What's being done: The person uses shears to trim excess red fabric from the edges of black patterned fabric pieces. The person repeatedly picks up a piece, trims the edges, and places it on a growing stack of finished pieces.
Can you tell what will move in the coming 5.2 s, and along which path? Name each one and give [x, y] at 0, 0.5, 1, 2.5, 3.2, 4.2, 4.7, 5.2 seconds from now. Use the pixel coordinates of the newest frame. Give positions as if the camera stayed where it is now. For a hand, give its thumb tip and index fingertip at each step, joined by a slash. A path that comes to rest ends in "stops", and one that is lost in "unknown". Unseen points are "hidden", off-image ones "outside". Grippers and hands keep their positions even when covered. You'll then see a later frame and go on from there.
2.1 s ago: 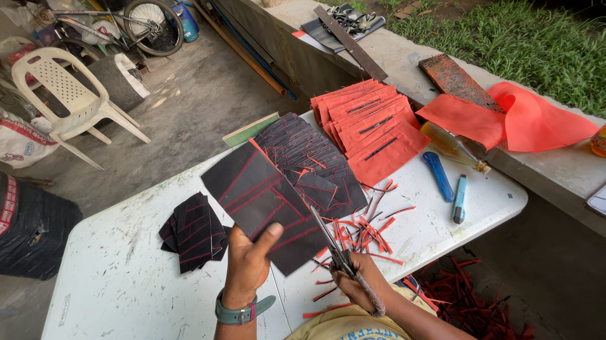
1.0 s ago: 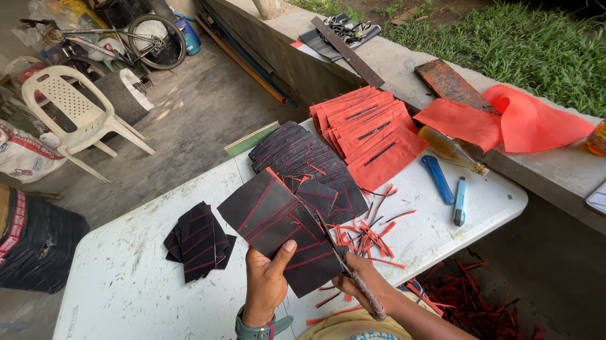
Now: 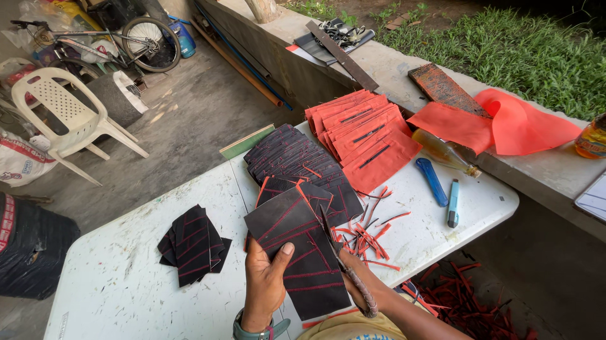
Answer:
large metal shears: [341, 260] [342, 258] [344, 255] [418, 249] [373, 262] [375, 256] [371, 256] [431, 224]
black patterned piece with red lining: [297, 250] [304, 262] [303, 264] [305, 265] [306, 265] [306, 267] stops
left hand: [290, 244]/[279, 219] [298, 249]/[288, 224] [299, 251]/[290, 222] [330, 281]/[321, 265] [324, 266]/[320, 266] [317, 258]/[316, 257] [316, 251]/[314, 252] [314, 256]/[323, 240]
right hand: [334, 269]/[321, 252] [328, 268]/[322, 253] [331, 270]/[333, 273] [418, 260]/[441, 256] [385, 263]/[393, 250] [390, 258]/[404, 248] [386, 248]/[393, 247] [442, 235]/[447, 224]

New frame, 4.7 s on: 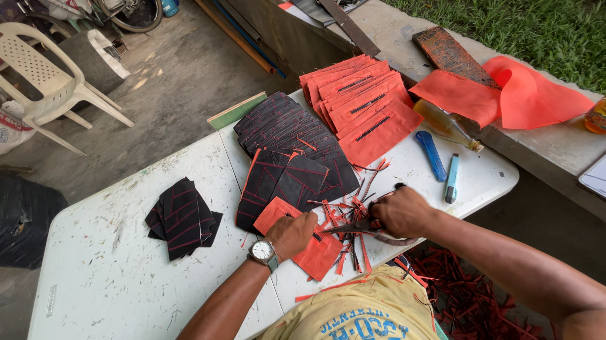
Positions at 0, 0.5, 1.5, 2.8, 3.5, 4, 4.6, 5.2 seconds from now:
large metal shears: [365, 227] [426, 195] [396, 199] [362, 172] [320, 219] [322, 217] [329, 217] [335, 218]
black patterned piece with red lining: [298, 238] [296, 243] [171, 221] [154, 222] stops
black patterned piece with red lining: [300, 186] [300, 186] [300, 186] [267, 224] [223, 200] [232, 198] [245, 216] [255, 217]
left hand: [308, 223]/[306, 223] [306, 227]/[316, 211] [165, 251]/[169, 232] [318, 225]/[314, 206] [280, 184]/[273, 163] [285, 186]/[270, 162] [292, 204]/[285, 184] [299, 215]/[299, 198]
right hand: [379, 219]/[386, 218] [436, 205]/[442, 195] [406, 206]/[415, 200] [335, 218]/[339, 198] [312, 236]/[313, 225] [312, 231]/[322, 239] [316, 228]/[321, 230] [323, 233]/[321, 237]

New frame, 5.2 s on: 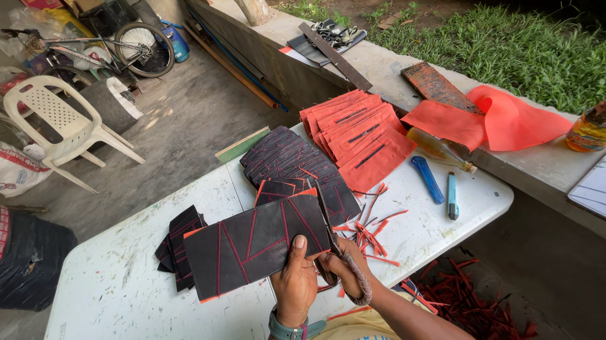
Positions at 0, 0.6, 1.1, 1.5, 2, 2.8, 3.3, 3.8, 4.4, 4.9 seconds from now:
large metal shears: [335, 244] [336, 253] [330, 260] [330, 258] [333, 258] [338, 262] stops
black patterned piece with red lining: [258, 244] [236, 200] [245, 201] [245, 203] [250, 199] [271, 216] [281, 229] [285, 239] [297, 256] [304, 261]
left hand: [300, 241]/[300, 224] [258, 228]/[258, 210] [268, 227]/[268, 212] [267, 230]/[267, 214] [268, 228]/[271, 219] [283, 242]/[282, 222] [294, 254]/[295, 236] [276, 235]/[270, 209] [292, 250]/[289, 230] [299, 254]/[296, 232]
right hand: [323, 258]/[322, 262] [326, 280]/[325, 264] [323, 276]/[322, 267] [327, 277]/[324, 267] [330, 276]/[332, 278] [332, 277]/[332, 279] [337, 279]/[326, 267] [329, 280]/[327, 277] [324, 279]/[318, 266] [321, 280]/[318, 268]

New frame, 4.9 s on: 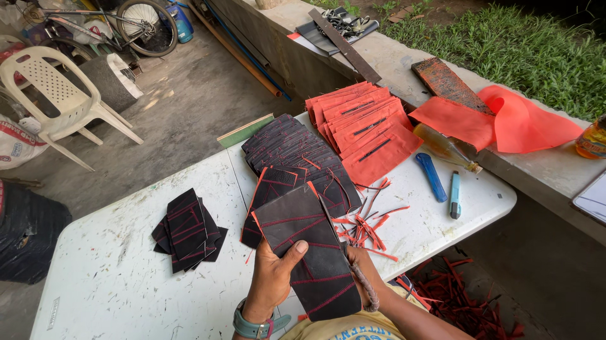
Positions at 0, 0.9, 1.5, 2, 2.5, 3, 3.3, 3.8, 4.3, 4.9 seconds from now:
large metal shears: [345, 255] [346, 249] [372, 194] [324, 240] [326, 244] [331, 241] [333, 242] [337, 239] [341, 234] [332, 260]
black patterned piece with red lining: [307, 251] [310, 268] [285, 257] [237, 224] [240, 231] [251, 238] [251, 239] [265, 248] [262, 238] [254, 207]
left hand: [303, 244]/[301, 222] [307, 257]/[305, 235] [287, 239]/[287, 212] [287, 214]/[277, 194] [289, 215]/[279, 196] [296, 222]/[292, 206] [297, 226]/[292, 207] [309, 236]/[311, 224] [300, 241]/[301, 227] [271, 250]/[279, 218]
right hand: [322, 271]/[319, 259] [336, 264]/[334, 273] [345, 227]/[332, 204] [320, 263]/[316, 252] [319, 260]/[323, 259] [321, 256]/[323, 257] [322, 256]/[327, 261] [327, 253]/[321, 250] [332, 253]/[334, 261] [331, 285]/[322, 271]

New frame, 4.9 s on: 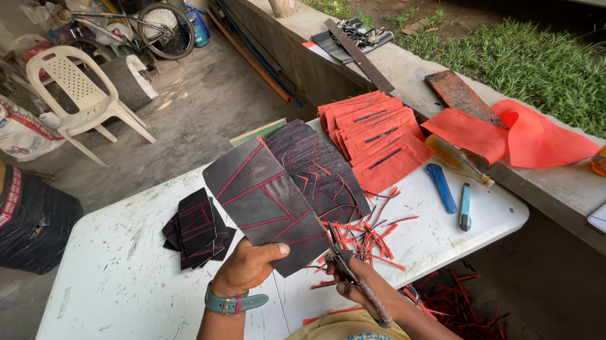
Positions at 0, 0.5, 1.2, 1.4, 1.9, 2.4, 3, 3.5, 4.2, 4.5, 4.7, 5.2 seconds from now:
large metal shears: [342, 263] [343, 263] [345, 264] [346, 263] [346, 261] [342, 252] [350, 246] [349, 245] [393, 243] [393, 255] stops
black patterned piece with red lining: [268, 206] [267, 205] [275, 213] [277, 213] [281, 214] [294, 233] [312, 250] [314, 255] [283, 240] [275, 237] [283, 238] [290, 236]
left hand: [282, 249]/[291, 218] [286, 246]/[289, 209] [293, 236]/[293, 223] [294, 236]/[295, 224] [296, 238]/[297, 223] [291, 237]/[280, 204] [311, 247]/[300, 219] [313, 252]/[305, 224] [287, 254]/[297, 247] [287, 251]/[291, 243] [293, 250]/[302, 242] [295, 250]/[307, 240]
right hand: [340, 287]/[330, 273] [351, 289]/[346, 283] [338, 280]/[338, 279] [341, 281]/[341, 279] [343, 281]/[346, 283] [339, 273]/[327, 250] [331, 254]/[325, 245] [332, 253]/[332, 254] [394, 251]/[399, 228] [403, 261]/[405, 241] [400, 262]/[406, 243] [401, 264]/[408, 246]

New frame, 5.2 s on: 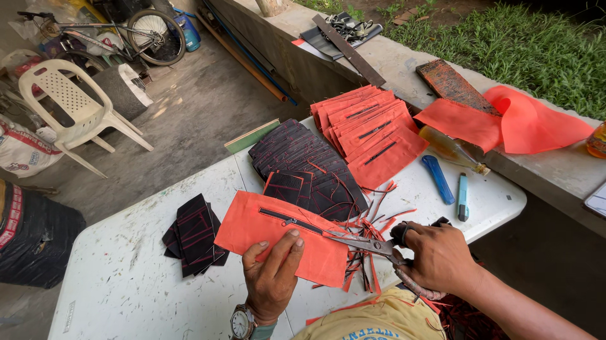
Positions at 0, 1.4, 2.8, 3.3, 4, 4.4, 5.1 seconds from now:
large metal shears: [384, 248] [412, 247] [405, 260] [411, 248] [408, 260] [413, 250] [415, 252]
black patterned piece with red lining: [282, 239] [306, 256] [327, 277] [314, 266] [320, 266] [311, 265] [315, 264]
left hand: [288, 252]/[299, 241] [307, 267]/[311, 262] [318, 280]/[318, 273] [301, 267]/[311, 264] [314, 272]/[316, 263] [302, 268]/[309, 261] [302, 268]/[314, 261]
right hand: [396, 260]/[403, 241] [438, 258]/[429, 228] [431, 268]/[437, 244] [434, 240]/[443, 227] [431, 255]/[439, 240] [440, 251]/[445, 227] [440, 256]/[433, 232]

